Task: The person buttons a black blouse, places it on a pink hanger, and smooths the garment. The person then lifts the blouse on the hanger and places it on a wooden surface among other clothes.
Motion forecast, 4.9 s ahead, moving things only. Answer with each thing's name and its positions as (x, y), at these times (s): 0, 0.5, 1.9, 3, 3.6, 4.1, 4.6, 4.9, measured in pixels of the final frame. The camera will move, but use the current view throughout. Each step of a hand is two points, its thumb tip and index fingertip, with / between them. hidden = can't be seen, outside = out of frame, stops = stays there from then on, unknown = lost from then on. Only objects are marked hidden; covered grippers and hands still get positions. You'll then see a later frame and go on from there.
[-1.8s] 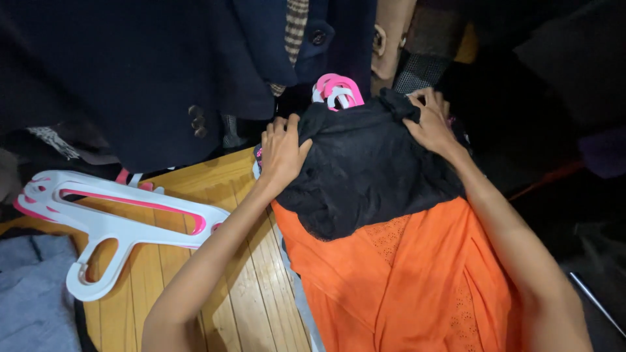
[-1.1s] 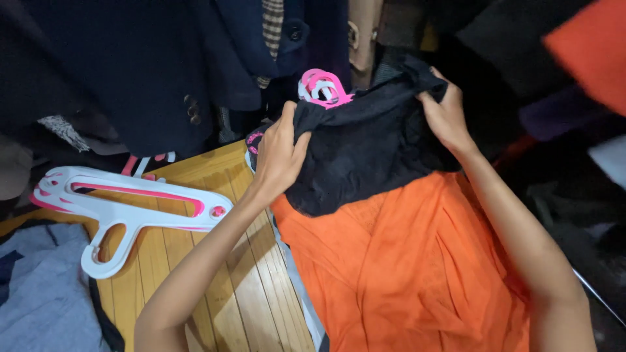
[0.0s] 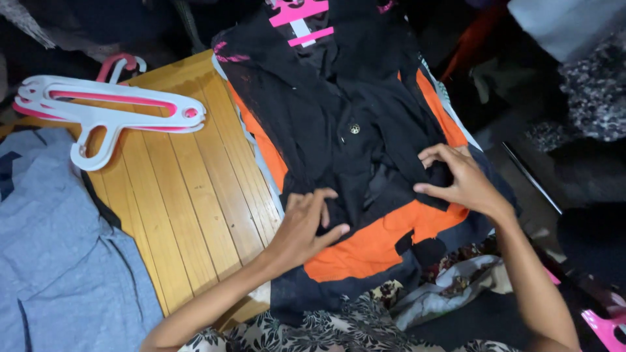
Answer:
black buttoned blouse: (342, 112) (345, 117) (348, 129) (349, 130) (346, 132) (348, 131) (351, 139) (350, 142)
left hand: (344, 234)/(336, 197) (363, 207)/(363, 201) (292, 217)/(285, 217) (356, 218)/(361, 214) (331, 209)/(343, 220) (360, 226)/(360, 219) (376, 248)/(388, 241) (390, 253)/(396, 240)
right hand: (417, 191)/(421, 160) (434, 136)/(435, 132) (466, 151)/(476, 151) (517, 131)/(505, 127) (419, 192)/(408, 178) (435, 195)/(426, 187) (418, 176)/(419, 157) (399, 160)/(403, 160)

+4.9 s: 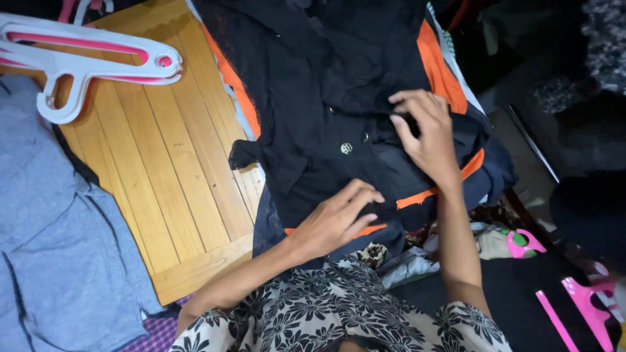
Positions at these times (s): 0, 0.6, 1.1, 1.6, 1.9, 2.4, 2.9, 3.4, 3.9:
black buttoned blouse: (337, 93) (335, 102) (334, 104) (331, 99) (335, 97) (339, 90) (336, 86) (335, 77) (331, 69)
left hand: (373, 214)/(381, 200) (272, 175)/(267, 148) (237, 187)/(243, 172) (328, 230)/(354, 212) (276, 160)/(267, 138) (276, 142)/(277, 133) (265, 116)/(250, 88) (260, 39)/(232, 2) (230, 34)/outside
right hand: (390, 114)/(395, 115) (398, 159)/(392, 159) (363, 129)/(364, 101) (439, 103)/(437, 103) (438, 114)/(415, 111) (403, 84)/(416, 62) (403, 42)/(410, 20) (388, 11)/outside outside

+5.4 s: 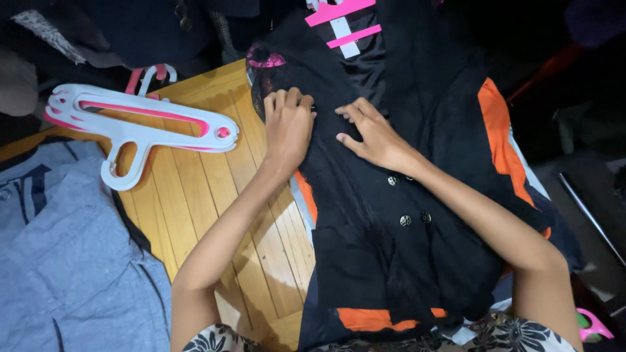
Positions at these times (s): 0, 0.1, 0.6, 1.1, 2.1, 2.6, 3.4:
black buttoned blouse: (396, 152) (398, 155) (400, 152) (388, 167) (402, 188) (400, 191) (383, 190)
left hand: (315, 115)/(311, 106) (315, 117)/(310, 112) (313, 109)/(312, 111) (266, 139)/(262, 129) (389, 269)/(393, 272) (451, 273)/(476, 266) (334, 235)/(340, 209)
right hand: (342, 140)/(337, 115) (342, 141)/(338, 116) (346, 148)/(343, 125) (400, 195)/(396, 179) (428, 271)/(418, 256) (442, 265)/(452, 204) (420, 218)/(424, 184)

